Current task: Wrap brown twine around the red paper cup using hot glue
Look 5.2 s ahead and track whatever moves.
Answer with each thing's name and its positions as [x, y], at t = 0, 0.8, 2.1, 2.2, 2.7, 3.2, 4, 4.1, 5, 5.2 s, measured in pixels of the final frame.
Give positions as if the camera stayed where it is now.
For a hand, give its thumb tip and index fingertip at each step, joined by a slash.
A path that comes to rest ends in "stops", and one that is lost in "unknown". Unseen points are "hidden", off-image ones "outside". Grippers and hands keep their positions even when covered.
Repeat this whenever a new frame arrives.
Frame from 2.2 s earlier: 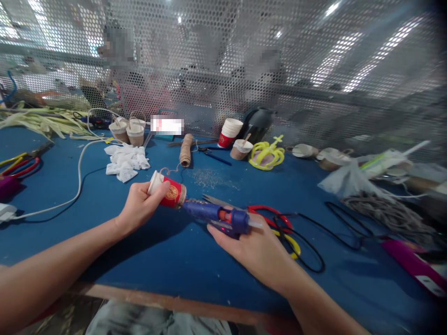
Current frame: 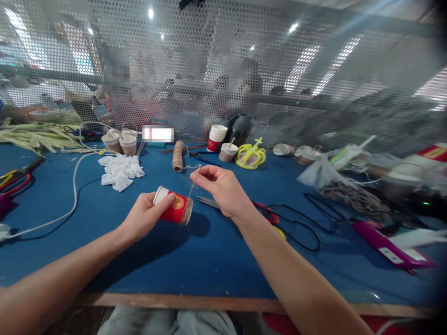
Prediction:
red paper cup with twine-wrapped base: [175, 207] [176, 210] [165, 192] [165, 194] [168, 195] [168, 195] [170, 196] [171, 194] [180, 213] [179, 213]
brown twine strand: [191, 183] [190, 188] [180, 181] [179, 181] [180, 182] [179, 181] [180, 182] [181, 180] [182, 184] [183, 185]
left hand: [178, 194]/[173, 209] [177, 201]/[169, 218] [165, 180]/[169, 191] [167, 182]/[171, 192] [172, 189]/[175, 192] [172, 191]/[176, 194] [173, 193]/[178, 196] [174, 191]/[178, 195] [186, 208]/[175, 223] [185, 208]/[177, 225]
right hand: [190, 174]/[194, 177] [186, 181]/[190, 185] [182, 188]/[183, 194] [181, 197]/[180, 197] [182, 200]/[182, 201] [183, 201]/[183, 203] [185, 202]/[186, 203] [187, 201]/[189, 203] [191, 190]/[177, 196] [195, 184]/[183, 188]

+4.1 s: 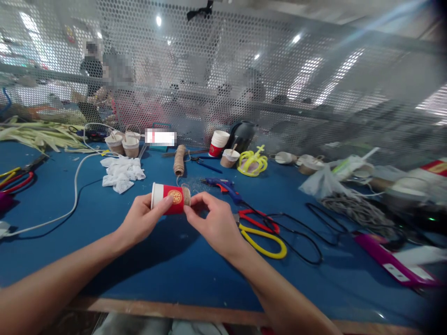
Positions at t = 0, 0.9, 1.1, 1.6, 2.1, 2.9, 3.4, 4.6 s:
red paper cup with twine-wrapped base: [171, 198] [179, 218] [178, 218] [178, 225] [175, 219] [174, 200] stops
blue hot glue gun: [224, 185] [224, 185] [224, 185] [224, 185] [224, 185] [226, 176] [215, 185] [217, 195]
brown twine strand: [181, 184] [182, 189] [183, 190] [170, 188] [167, 179] stops
left hand: [175, 196]/[178, 200] [185, 214]/[174, 228] [185, 213]/[175, 230] [184, 212]/[165, 232] [178, 204]/[172, 223] [176, 189]/[168, 207] [178, 187]/[173, 203] [177, 188]/[170, 205]
right hand: [187, 207]/[189, 208] [191, 196]/[177, 201] [195, 189]/[183, 193] [181, 191]/[165, 193] [212, 176]/[208, 180] [215, 197]/[213, 199] [211, 207]/[209, 211] [211, 214]/[214, 218]

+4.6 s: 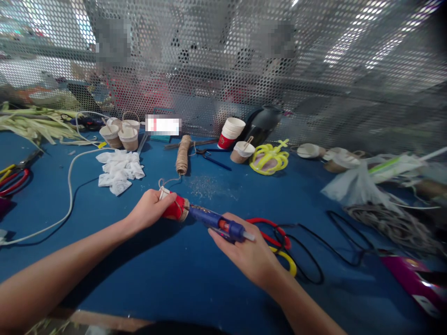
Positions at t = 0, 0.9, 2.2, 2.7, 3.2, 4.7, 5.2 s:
red paper cup with twine-wrapped base: [175, 206] [175, 207] [171, 210] [170, 212] [170, 211] [173, 218] [173, 217]
blue hot glue gun: [220, 223] [222, 225] [220, 240] [214, 246] [217, 248] [233, 235] [234, 239]
left hand: [176, 194]/[168, 212] [177, 198]/[172, 214] [172, 199]/[164, 216] [172, 198]/[170, 214] [172, 199]/[167, 217] [171, 215]/[151, 232] [170, 215]/[150, 233]
right hand: [212, 228]/[216, 233] [216, 228]/[216, 232] [213, 234]/[215, 240] [210, 240]/[213, 245] [213, 241]/[213, 247] [224, 235]/[220, 244] [221, 238]/[221, 246]

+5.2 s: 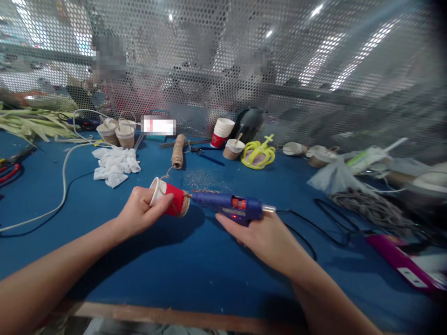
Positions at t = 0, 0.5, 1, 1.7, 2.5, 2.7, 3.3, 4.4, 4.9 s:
blue hot glue gun: [231, 206] [230, 206] [226, 210] [219, 216] [230, 211] [232, 208] [233, 204] [230, 211] [225, 213]
left hand: [169, 197]/[149, 214] [169, 195]/[150, 212] [170, 193]/[154, 212] [169, 188]/[165, 207] [166, 191]/[147, 212] [167, 193]/[147, 214] [171, 202]/[150, 220] [168, 192]/[153, 213] [168, 190]/[159, 211]
right hand: [219, 216]/[219, 224] [226, 220]/[213, 221] [220, 215]/[214, 221] [216, 219]/[211, 223] [221, 220]/[214, 222] [224, 215]/[216, 222] [220, 214]/[228, 229] [220, 215]/[215, 220] [216, 218]/[213, 221]

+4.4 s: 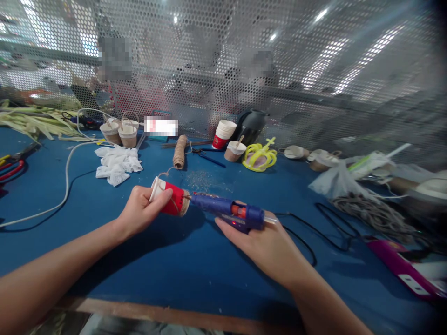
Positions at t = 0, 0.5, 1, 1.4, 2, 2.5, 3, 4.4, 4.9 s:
red paper cup with twine-wrapped base: [172, 198] [170, 196] [169, 193] [168, 194] [170, 197] [171, 201] [175, 209] hidden hidden
blue hot glue gun: [231, 211] [227, 214] [223, 216] [243, 169] [226, 181] stops
brown twine strand: [167, 172] [167, 172] [167, 172] [167, 172] [167, 172] [173, 186] [190, 187] [191, 179] [187, 178]
left hand: [170, 192]/[154, 212] [170, 190]/[160, 210] [169, 185]/[164, 205] [167, 183]/[160, 204] [170, 185]/[161, 207] [174, 183]/[174, 204] [176, 184]/[176, 210] unknown
right hand: [221, 216]/[216, 220] [217, 218]/[214, 221] [215, 222]/[209, 224] [235, 177]/[238, 186] [207, 177]/[211, 178] [179, 197]/[180, 199] [191, 191]/[187, 187] [209, 192]/[183, 188] [207, 186]/[183, 183]

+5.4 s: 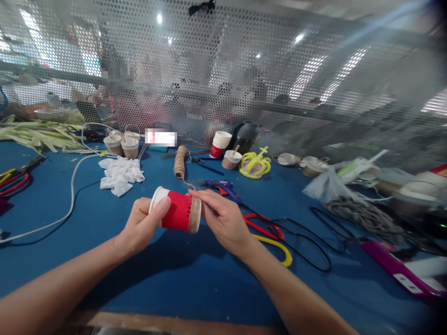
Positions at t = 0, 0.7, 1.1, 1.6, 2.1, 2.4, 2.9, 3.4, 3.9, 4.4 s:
red paper cup with twine-wrapped base: [177, 210] [174, 210] [177, 215] [181, 231] [182, 239] [180, 222] [177, 214] [171, 211] stops
blue hot glue gun: [224, 188] [224, 188] [224, 188] [224, 188] [224, 188] [224, 188] [223, 185] [231, 198] [220, 216] [218, 217]
brown twine strand: [191, 188] [186, 187] [187, 194] [174, 196] [172, 197] [172, 188] stops
left hand: [169, 198]/[164, 228] [182, 204]/[178, 209] [183, 214]/[174, 221] [188, 222]/[177, 232] [191, 218]/[183, 227] [182, 206]/[170, 223] [178, 202]/[169, 219] [174, 198]/[164, 212] stops
right hand: [201, 202]/[185, 194] [198, 204]/[182, 195] [195, 195]/[181, 190] [178, 201]/[168, 197] [179, 206]/[161, 208] [214, 178]/[213, 175] [222, 189]/[223, 186] [218, 210]/[216, 211] [210, 224]/[229, 241] [210, 227]/[223, 241]

